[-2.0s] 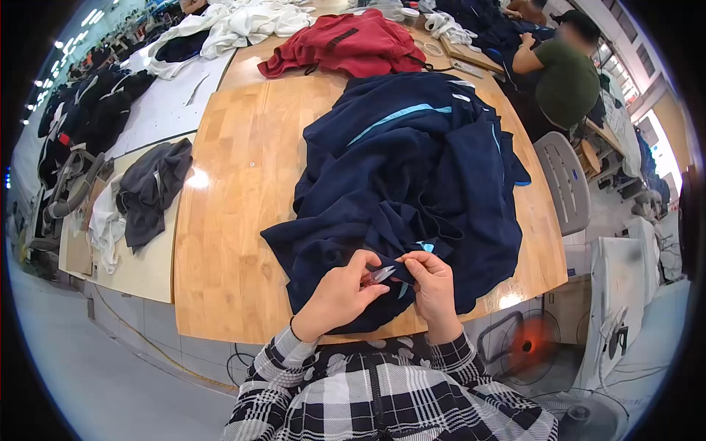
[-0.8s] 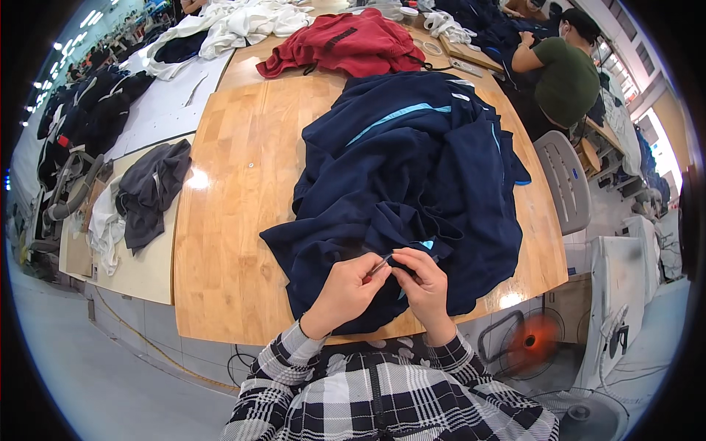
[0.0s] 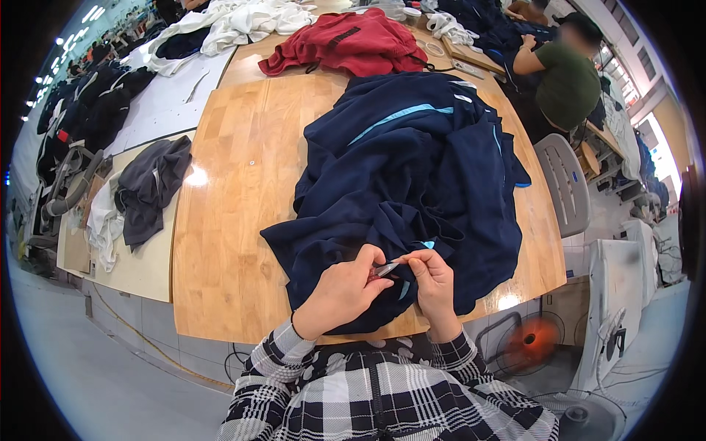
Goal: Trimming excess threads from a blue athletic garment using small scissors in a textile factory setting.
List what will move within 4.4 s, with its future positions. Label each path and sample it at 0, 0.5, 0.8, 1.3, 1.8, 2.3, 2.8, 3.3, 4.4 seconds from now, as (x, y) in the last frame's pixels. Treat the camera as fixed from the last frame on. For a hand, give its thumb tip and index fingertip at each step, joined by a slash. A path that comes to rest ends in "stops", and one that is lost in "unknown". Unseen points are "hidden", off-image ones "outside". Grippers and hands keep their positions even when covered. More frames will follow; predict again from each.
small thread snips: (382, 271) (384, 273) (385, 274) (386, 276) (386, 274) (360, 256) hidden hidden (370, 258)
right hand: (413, 258)/(406, 258) (408, 261)/(402, 262) (408, 260)/(402, 262) (407, 262)/(401, 264) (408, 260)/(402, 260) (417, 262)/(414, 238) (405, 269)/(406, 251) (399, 268)/(401, 250) (409, 252)/(402, 249)

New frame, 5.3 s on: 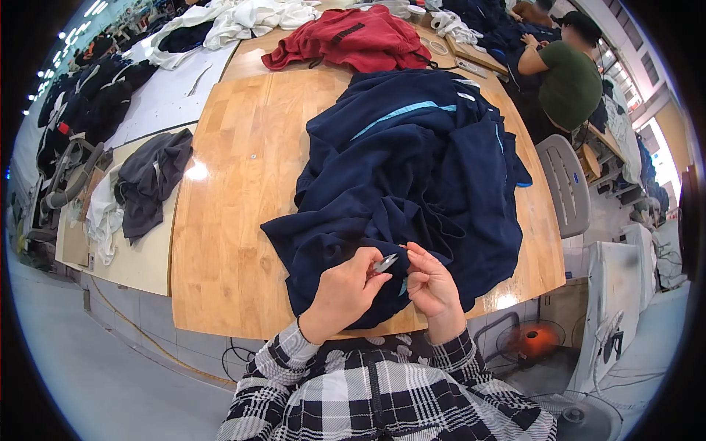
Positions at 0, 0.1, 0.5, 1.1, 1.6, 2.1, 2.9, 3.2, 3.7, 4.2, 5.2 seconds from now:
small thread snips: (382, 265) (383, 264) (385, 262) (385, 261) (385, 261) (369, 245) (327, 261) (316, 270) (320, 271) (321, 280) hidden
left hand: (387, 274)/(377, 257) (388, 272)/(379, 256) (391, 272)/(380, 254) (393, 271)/(379, 255) (394, 271)/(382, 255) (379, 257)/(374, 239) (351, 267)/(343, 234) (337, 259)/(328, 240) (340, 260)/(328, 251) (345, 268)/(332, 259) (377, 277)/(376, 266)
right hand: (414, 252)/(409, 242) (414, 252)/(408, 241) (417, 250)/(415, 240) (412, 251)/(412, 241) (414, 252)/(412, 242) (413, 256)/(415, 241) (378, 290)/(360, 289) (414, 255)/(387, 251) (413, 256)/(390, 253) (395, 269)/(385, 261) (394, 276)/(392, 261)

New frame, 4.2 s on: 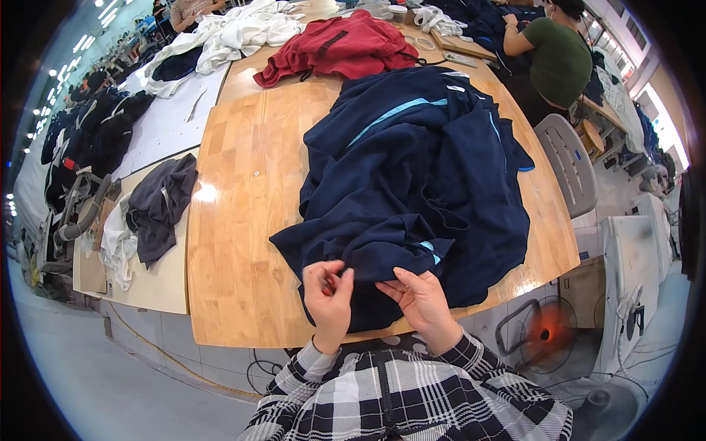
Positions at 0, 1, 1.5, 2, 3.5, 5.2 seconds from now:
small thread snips: (330, 283) hidden hidden (373, 270) (346, 267) (377, 259)
left hand: (352, 270)/(339, 262) (384, 275)/(381, 265) (388, 276)/(386, 271) (380, 278)/(373, 255) (365, 259)/(358, 249) (387, 262)/(380, 246)
right hand: (401, 266)/(391, 260) (401, 273)/(398, 259) (391, 280)/(389, 264) (414, 259)/(408, 254) (443, 268)/(443, 260) (420, 259)/(413, 243)

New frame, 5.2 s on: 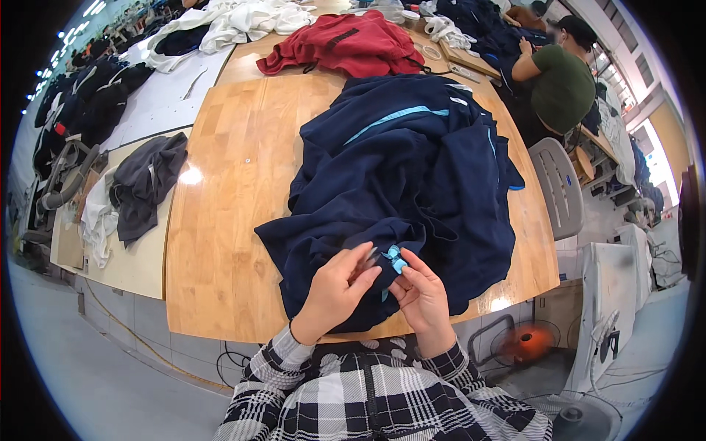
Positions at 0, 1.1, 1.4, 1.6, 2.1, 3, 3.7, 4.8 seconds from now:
navy athletic shorts with light blue trim: (352, 223) (352, 225) (351, 225) (351, 225) (351, 225) (339, 234) (331, 242) (346, 236)
small thread snips: (365, 262) (372, 272) (357, 266) (371, 278) (354, 267) (178, 241) hidden hidden
left hand: (376, 266)/(370, 249) (381, 280)/(371, 257) (378, 276)/(366, 249) (383, 285)/(378, 251) (369, 282)/(366, 251) (199, 222)/(194, 211) (230, 269)/(225, 257) (279, 278)/(274, 276)
right hand: (407, 266)/(401, 249) (405, 270)/(404, 252) (409, 266)/(407, 249) (410, 267)/(406, 250) (414, 268)/(411, 251) (416, 310)/(408, 305) (408, 248)/(413, 235) (447, 306)/(447, 302)

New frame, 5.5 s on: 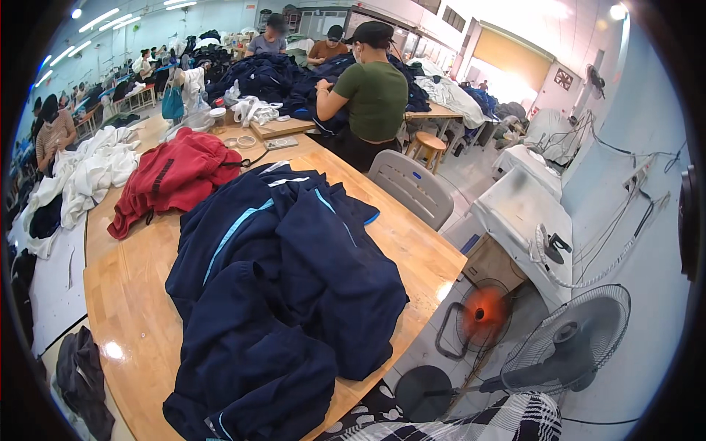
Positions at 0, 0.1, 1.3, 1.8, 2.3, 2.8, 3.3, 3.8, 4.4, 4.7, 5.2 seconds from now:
navy athletic shorts with light blue trim: (252, 364) (252, 364) (252, 364) (249, 369) (246, 367) (246, 369) (244, 371) (243, 374) (237, 373) stops
small thread snips: hidden hidden hidden hidden hidden hidden hidden hidden (293, 376) (299, 374) (273, 373)
left hand: (283, 435)/(280, 431) (286, 433)/(284, 429) outside outside (263, 395)/(256, 393) (247, 395)/(248, 401) (261, 399)/(254, 397) (258, 399)/(249, 396) (297, 386)/(285, 373) (298, 384)/(288, 371) (277, 385)/(261, 369)
right hand: (436, 409)/(435, 407) (439, 408)/(437, 407) (424, 414)/(420, 414) (330, 346)/(327, 347) (332, 347)/(326, 353) (323, 347)/(308, 353) (320, 369)/(310, 357) (315, 365)/(314, 363) (314, 359)/(315, 361) (313, 361)/(315, 362) (320, 349)/(320, 347)

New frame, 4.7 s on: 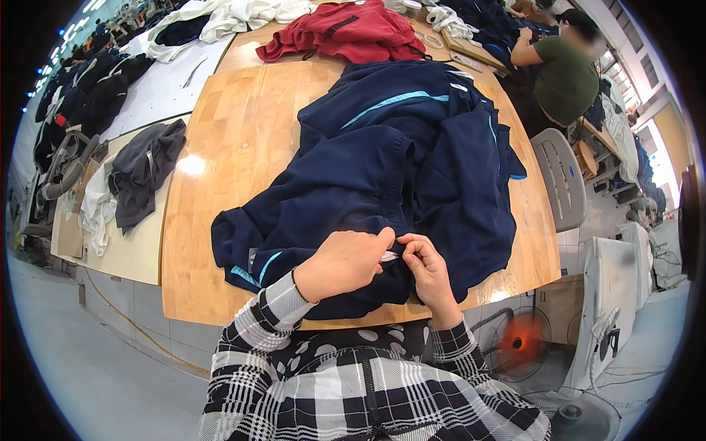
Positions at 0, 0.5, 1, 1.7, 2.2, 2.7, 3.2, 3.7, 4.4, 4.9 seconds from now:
navy athletic shorts with light blue trim: (330, 218) (325, 218) (319, 224) (315, 225) (317, 225) (317, 225) (320, 224) (318, 223) (328, 220) (321, 223)
small thread snips: (386, 257) (367, 238) (316, 253) (312, 245) (317, 251) (328, 273) (335, 271) (332, 282) (214, 255) (323, 287)
left hand: (377, 266)/(380, 247) (360, 253)/(357, 228) (327, 262)/(320, 255) (330, 245)/(327, 256) (334, 256)/(330, 261) (336, 285)/(324, 265) (341, 281)/(327, 264) (336, 290)/(326, 269) (230, 246)/(228, 243) (339, 294)/(324, 278)
right hand: (405, 255)/(406, 256) (418, 248)/(419, 246) (368, 252)/(368, 249) (359, 260)/(355, 254) (356, 262)/(354, 261) (358, 260)/(356, 257) (359, 262)/(356, 259) (365, 268)/(357, 265) (362, 290)/(368, 275) (403, 250)/(402, 241)

